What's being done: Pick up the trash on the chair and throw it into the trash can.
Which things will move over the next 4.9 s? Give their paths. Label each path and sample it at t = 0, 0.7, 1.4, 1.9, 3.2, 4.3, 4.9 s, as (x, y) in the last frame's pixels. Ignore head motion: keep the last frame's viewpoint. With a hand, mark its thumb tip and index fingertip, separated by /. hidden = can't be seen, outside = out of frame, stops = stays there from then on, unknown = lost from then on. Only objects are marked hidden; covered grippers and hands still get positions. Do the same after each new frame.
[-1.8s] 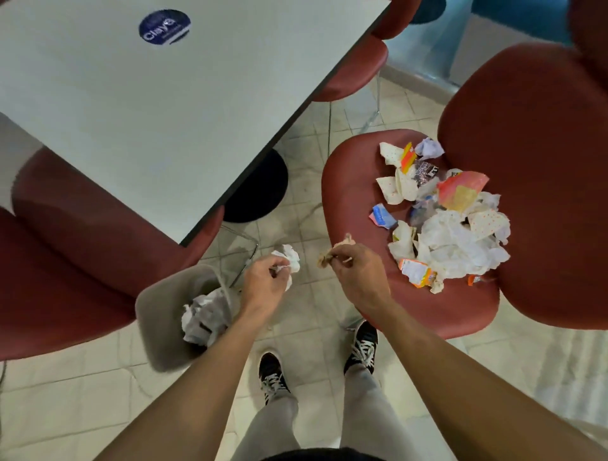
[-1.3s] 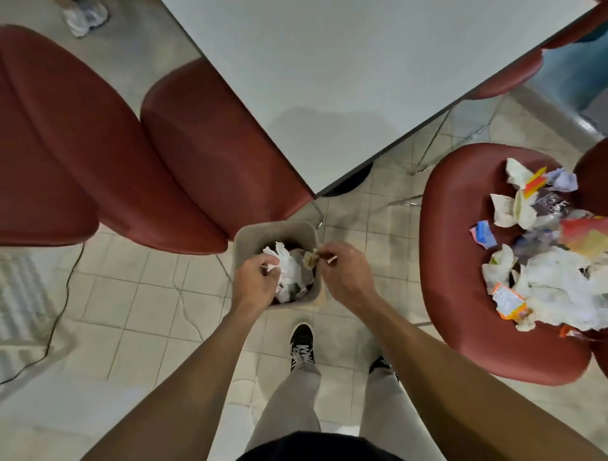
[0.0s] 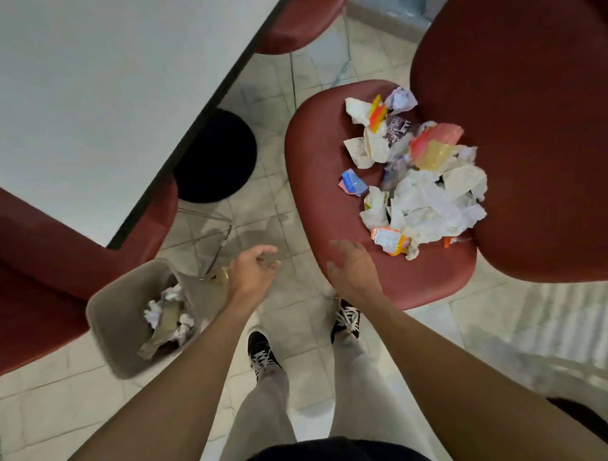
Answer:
orange and white wrapper: (389, 241) (393, 242) (375, 242) (260, 267) hidden (164, 324) (164, 324)
small stained tissue scrap: (411, 251) (416, 242) (398, 243) (297, 245) hidden hidden hidden
twisted white tissue: (374, 209) (374, 209) (374, 209) (374, 209) (374, 209) (377, 212) (359, 220)
left hand: (279, 264)/(280, 251) (389, 236)/(387, 220) (366, 229)/(370, 229) (232, 274)/(237, 271) (142, 312)/(128, 309) (373, 225)/(380, 217) (353, 231)/(358, 222)
right hand: (331, 264)/(331, 243) (419, 242)/(423, 226) (408, 229)/(403, 221) (302, 245)/(292, 235) (201, 278)/(195, 248) (392, 227)/(388, 216) (396, 225)/(392, 218)

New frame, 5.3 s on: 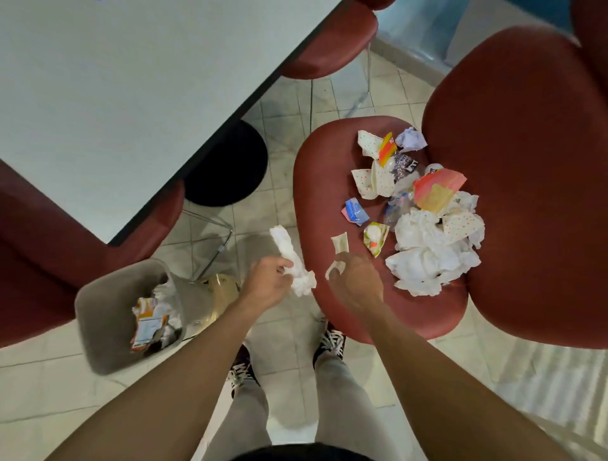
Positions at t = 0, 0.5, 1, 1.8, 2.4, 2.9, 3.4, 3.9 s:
twisted white tissue: (292, 260) (155, 310) (63, 334) (128, 322) hidden hidden hidden hidden
cream paper strip: (339, 250) (218, 275) (76, 332) hidden hidden hidden hidden hidden
yellow-green wrapper: (375, 238) (375, 238) (375, 238) (375, 238) (375, 238) (374, 236) (367, 247) (326, 254)
flat white tissue piece: hidden hidden hidden (408, 264) (408, 264) (402, 266) (406, 266) (377, 261)
left hand: (288, 274)/(292, 262) (155, 323)/(162, 311) (70, 344)/(83, 331) (250, 296)/(255, 287) (380, 256)/(383, 249) (385, 247)/(388, 233) (373, 253)/(379, 248) (333, 266)/(338, 259)
right hand: (337, 268)/(334, 256) (216, 294)/(219, 279) (97, 319)/(94, 318) (324, 297)/(326, 279) (424, 277)/(426, 261) (411, 281)/(411, 257) (424, 269)/(413, 259) (389, 268)/(381, 259)

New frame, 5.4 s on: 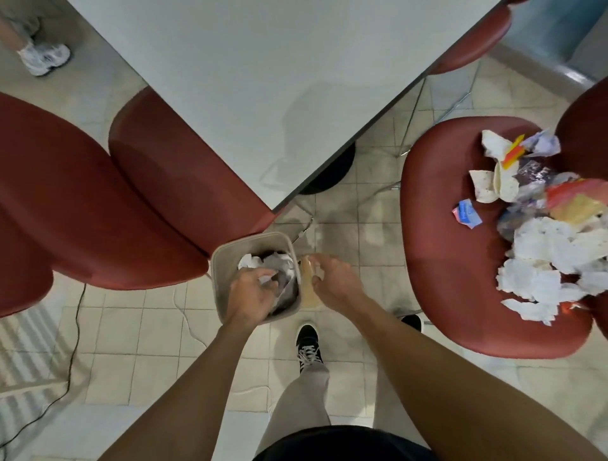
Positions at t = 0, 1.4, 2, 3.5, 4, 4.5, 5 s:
blue and pink wrapper: (466, 214) (479, 210) (471, 210) (266, 275) (234, 295) (273, 297) (317, 299)
small white tissue wad: (513, 276) (535, 264) (510, 262) (315, 272) (261, 273) hidden hidden
left hand: (276, 282)/(279, 275) (476, 228)/(489, 216) (465, 232)/(475, 213) (265, 277)/(264, 266) (238, 288)/(239, 276) (318, 279)/(326, 269) (467, 275)/(472, 265)
right hand: (316, 274)/(309, 253) (525, 281)/(514, 257) (507, 274)/(502, 254) (321, 275)/(318, 252) (289, 290)/(289, 270) (380, 293)/(381, 269) (532, 311)/(535, 289)

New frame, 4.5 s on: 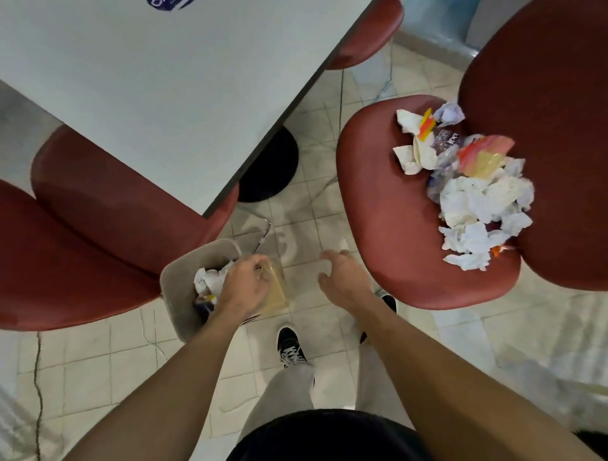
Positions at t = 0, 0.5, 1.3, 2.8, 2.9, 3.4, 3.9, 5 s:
blue and pink wrapper: (218, 299) (260, 289) hidden hidden hidden hidden hidden hidden
crumpled white tissue piece: (470, 239) (470, 239) (475, 244) (280, 263) (254, 274) (193, 296) hidden hidden
long white tissue strip: (467, 260) (467, 260) (460, 262) (321, 256) (294, 262) (200, 287) (195, 283) hidden
small torn white tissue: hidden hidden hidden (431, 237) (431, 237) (431, 237) (431, 237) (444, 235)
left hand: (265, 273)/(272, 262) (400, 240)/(403, 230) (472, 241)/(487, 235) (281, 269)/(282, 254) (252, 281)/(254, 268) (197, 304)/(191, 284) (253, 275)/(249, 257) (451, 240)/(445, 221)
right hand: (323, 272)/(321, 250) (458, 259)/(458, 239) (480, 266)/(481, 252) (336, 261)/(326, 250) (310, 266)/(299, 254) (221, 285)/(215, 267) (289, 264)/(289, 235) (465, 227)/(479, 225)

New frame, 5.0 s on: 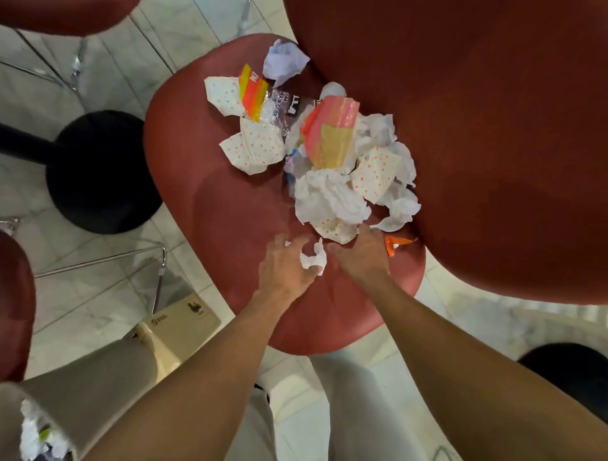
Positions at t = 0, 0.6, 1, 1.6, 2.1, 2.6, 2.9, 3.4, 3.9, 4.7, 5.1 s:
small torn white tissue: (313, 257) (305, 255) (257, 289) (52, 436) outside hidden hidden hidden hidden hidden hidden
polka-dot paper cup piece: (335, 229) (325, 234) (294, 267) (84, 406) outside hidden hidden hidden hidden hidden hidden
white napkin piece: (318, 198) (318, 198) (318, 198) (318, 198) (318, 198) (318, 198) (318, 198) (318, 198) (320, 201) (308, 225) (240, 273)
wrinkled white napkin: (348, 202) (348, 202) (348, 202) (348, 202) (348, 202) (348, 202) (348, 202) (348, 202) (349, 203) (336, 208) (258, 252)
left hand: (318, 268)/(308, 238) (295, 264)/(300, 254) (249, 303)/(250, 292) outside outside outside outside (224, 260)/(221, 238) (321, 216)/(306, 171) (277, 226)/(285, 220) (182, 300)/(194, 291)
right hand: (331, 244)/(355, 227) (325, 247)/(348, 226) (294, 290)/(319, 258) (89, 443)/(116, 383) outside outside (74, 417)/(79, 352) (296, 277)/(307, 228) (344, 218)/(363, 188) (353, 222)/(347, 212) (281, 276)/(274, 266)

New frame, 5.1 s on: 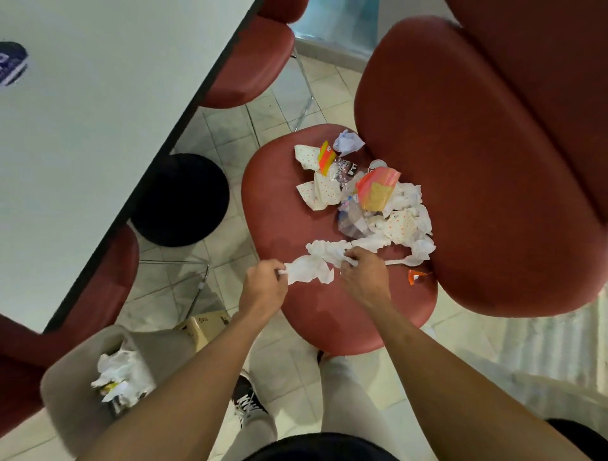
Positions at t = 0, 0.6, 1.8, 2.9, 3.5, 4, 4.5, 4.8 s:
white napkin piece: (308, 270) (185, 325) (80, 398) hidden hidden hidden hidden hidden
wrinkled white napkin: (332, 251) (198, 307) (80, 406) hidden hidden hidden hidden hidden
left hand: (281, 272)/(287, 269) (148, 353)/(152, 344) (58, 420)/(48, 421) (261, 299)/(255, 283) (333, 221)/(330, 209) (343, 203)/(333, 190) (339, 200)/(327, 189) (332, 216)/(316, 200)
right hand: (349, 265)/(343, 260) (217, 317)/(213, 309) (102, 400)/(114, 381) (312, 291)/(320, 274) (393, 233)/(403, 212) (404, 227)/(404, 207) (410, 224)/(406, 210) (406, 221)/(402, 206)

